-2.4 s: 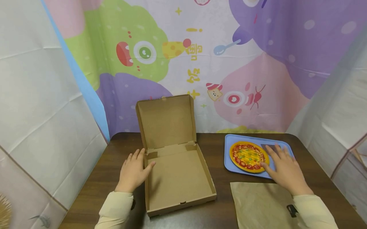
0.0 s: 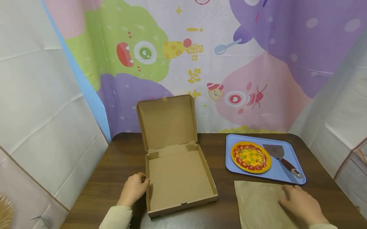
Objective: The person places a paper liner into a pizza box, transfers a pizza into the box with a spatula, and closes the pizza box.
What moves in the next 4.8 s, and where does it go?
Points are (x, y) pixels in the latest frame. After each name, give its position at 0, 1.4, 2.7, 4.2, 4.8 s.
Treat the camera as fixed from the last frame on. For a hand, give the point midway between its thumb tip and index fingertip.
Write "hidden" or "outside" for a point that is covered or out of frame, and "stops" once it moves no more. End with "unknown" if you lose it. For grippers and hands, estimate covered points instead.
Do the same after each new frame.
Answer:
cardboard pizza box: (175, 159) (179, 159) (184, 158) stops
brown paper liner: (270, 208) (272, 209) hidden (266, 206) (267, 200)
left hand: (148, 174) (151, 172) (156, 171) stops
right hand: (273, 188) (279, 195) unknown

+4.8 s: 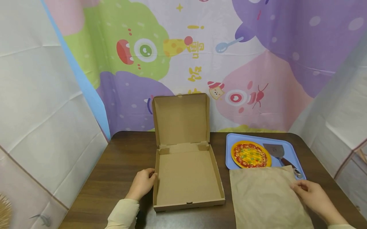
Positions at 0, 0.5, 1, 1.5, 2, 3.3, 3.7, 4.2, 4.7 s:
brown paper liner: (267, 200) (269, 195) (267, 183) (264, 172) (254, 160) (231, 149) (218, 154) (207, 162) (201, 166)
right hand: (284, 181) (284, 175) (283, 166) (279, 155) (269, 144) (245, 132) (232, 136) (221, 143) (215, 147)

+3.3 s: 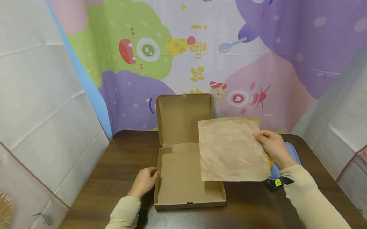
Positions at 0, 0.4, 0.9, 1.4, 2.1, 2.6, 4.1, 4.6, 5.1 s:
brown paper liner: (233, 149) (219, 155) (208, 163) (202, 167) (195, 171) (188, 174) (186, 177) stops
right hand: (247, 133) (234, 137) (223, 144) (216, 147) (209, 152) (204, 154) (205, 163) stops

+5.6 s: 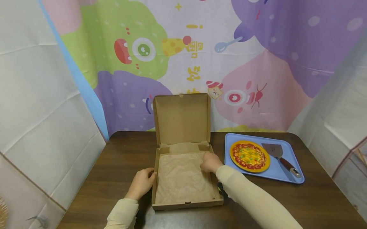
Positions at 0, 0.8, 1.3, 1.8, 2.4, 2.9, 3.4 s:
left hand: (156, 168) (157, 168) (158, 159) (184, 147) (221, 147) (234, 149) (234, 152)
right hand: (202, 163) (209, 141) (245, 129) (280, 135) (294, 146) (291, 154) (292, 157)

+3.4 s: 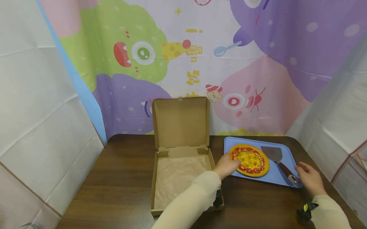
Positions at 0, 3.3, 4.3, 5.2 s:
blue plastic tray: (262, 161) (265, 173) stops
toy pizza: (249, 160) (253, 173) stops
metal spatula with wooden handle: (279, 163) (285, 174) stops
left hand: (233, 155) (235, 177) (233, 174) (229, 177)
right hand: (291, 161) (300, 179) (297, 170) (285, 179)

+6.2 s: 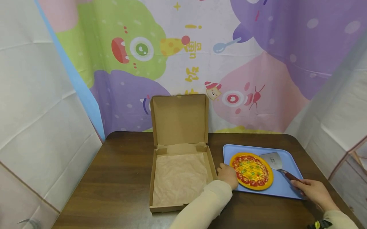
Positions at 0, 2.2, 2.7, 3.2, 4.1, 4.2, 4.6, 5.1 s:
metal spatula with wooden handle: (282, 170) hidden hidden (301, 191) (290, 187) (289, 186) (285, 185) (280, 183)

